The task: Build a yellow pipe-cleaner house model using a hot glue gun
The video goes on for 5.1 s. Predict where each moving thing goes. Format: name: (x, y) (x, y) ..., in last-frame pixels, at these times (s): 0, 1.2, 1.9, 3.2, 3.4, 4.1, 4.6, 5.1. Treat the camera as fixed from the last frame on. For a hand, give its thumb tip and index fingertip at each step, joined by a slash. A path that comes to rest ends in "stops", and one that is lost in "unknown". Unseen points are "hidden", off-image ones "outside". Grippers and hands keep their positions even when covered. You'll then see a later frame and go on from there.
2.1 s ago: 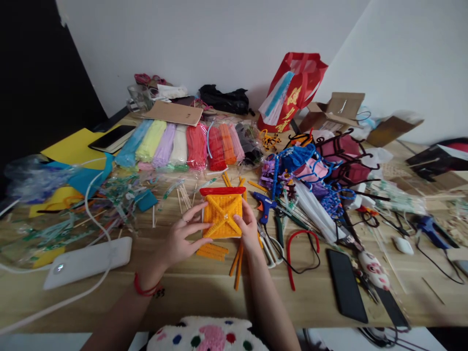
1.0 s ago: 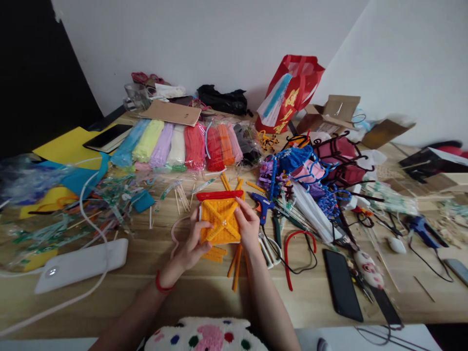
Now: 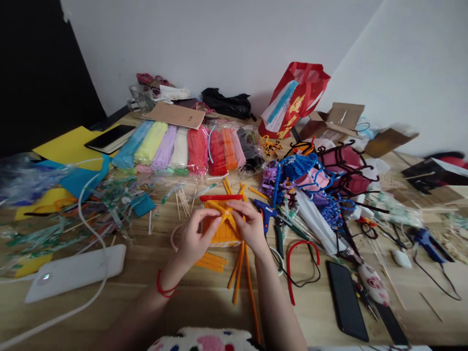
left hand: (216, 221)/(215, 213) (215, 210)/(224, 205) (215, 210)/(223, 206) (201, 216)/(203, 208) (198, 236)/(201, 227) (202, 193)/(213, 189) (198, 213)/(203, 207) (197, 227)/(201, 221)
right hand: (232, 212)/(226, 205) (231, 219)/(232, 221) (230, 220)/(229, 209) (231, 243)/(240, 221) (232, 229)/(240, 205) (225, 232)/(246, 214) (238, 215)/(239, 208) (243, 213)/(239, 211)

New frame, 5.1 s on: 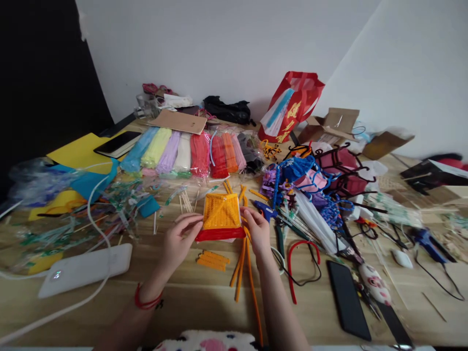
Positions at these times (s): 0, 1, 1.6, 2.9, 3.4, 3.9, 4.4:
left hand: (201, 224)/(204, 220) (208, 224)/(210, 222) (202, 201)/(206, 200) (213, 186)/(216, 192) (191, 215)/(193, 204) (196, 209)/(200, 202) (197, 203)/(198, 196)
right hand: (244, 212)/(240, 210) (237, 223)/(235, 219) (210, 264)/(208, 241) (211, 272)/(213, 239) (240, 234)/(242, 216) (218, 257)/(228, 225) (212, 256)/(218, 230)

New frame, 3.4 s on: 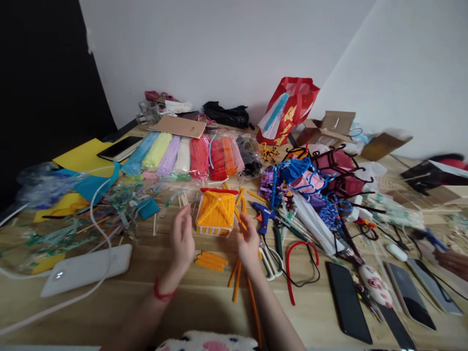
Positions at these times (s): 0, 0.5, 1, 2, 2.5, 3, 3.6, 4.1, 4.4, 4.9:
left hand: (189, 216)/(191, 206) (194, 210)/(198, 203) (195, 205)/(197, 198) (204, 231)/(207, 227) stops
right hand: (237, 235)/(239, 217) (216, 258)/(226, 226) (209, 257)/(215, 231) (214, 232)/(208, 228) (214, 231)/(207, 229) (216, 234)/(206, 229) (214, 231)/(207, 229) (212, 232)/(207, 229) stops

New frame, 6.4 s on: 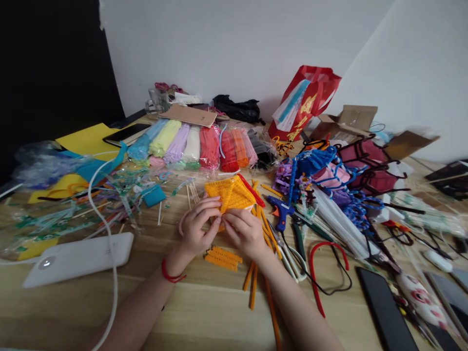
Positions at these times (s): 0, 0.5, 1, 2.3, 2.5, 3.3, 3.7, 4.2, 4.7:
left hand: (217, 219)/(223, 217) (217, 219)/(222, 214) (218, 218)/(222, 215) (219, 217)/(222, 213) (219, 217)/(222, 215) (219, 218)/(223, 213) (218, 217)/(223, 209) (219, 217)/(224, 206) (218, 217)/(225, 204)
right hand: (226, 223)/(221, 219) (230, 218)/(224, 217) (229, 218)/(221, 217) (228, 218)/(221, 215) (228, 219)/(221, 216) (230, 216)/(223, 213) (229, 214)/(224, 210) (229, 214)/(226, 208) (229, 215)/(228, 203)

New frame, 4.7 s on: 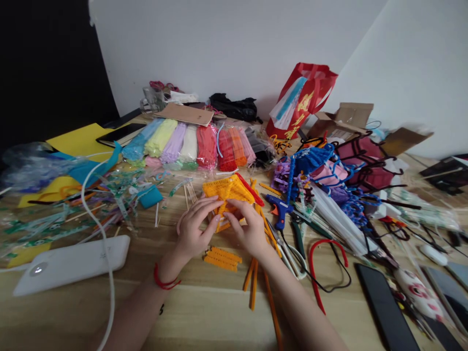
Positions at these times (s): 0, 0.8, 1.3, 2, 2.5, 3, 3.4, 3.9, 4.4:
left hand: (217, 217)/(224, 204) (218, 217)/(223, 202) (218, 217)/(223, 202) (218, 220)/(222, 219) (218, 219)/(221, 219) (219, 219)/(222, 218) (219, 218)/(222, 219) (204, 200)/(201, 194) (211, 211)/(207, 199)
right hand: (228, 215)/(226, 203) (227, 215)/(225, 206) (227, 215)/(226, 201) (266, 191)/(269, 185) (263, 200)/(254, 194) (259, 199)/(251, 194) (256, 196)/(253, 198) (246, 208)/(253, 206) (248, 205)/(249, 207)

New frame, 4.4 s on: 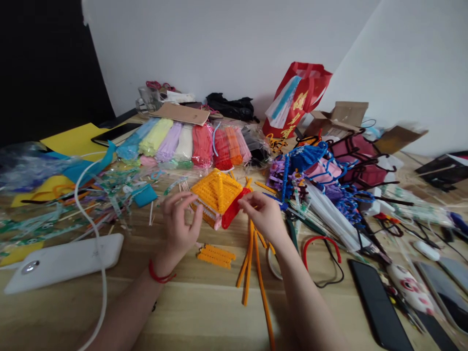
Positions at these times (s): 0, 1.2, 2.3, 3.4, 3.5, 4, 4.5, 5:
left hand: (203, 208)/(199, 196) (205, 215)/(205, 211) (217, 221)/(221, 220) (217, 221)/(221, 221) (218, 221)/(220, 220) (217, 221)/(221, 218) stops
right hand: (240, 202)/(241, 205) (230, 219)/(227, 222) (227, 222)/(222, 225) (227, 221)/(226, 225) (228, 220)/(227, 223) (227, 220)/(224, 223) stops

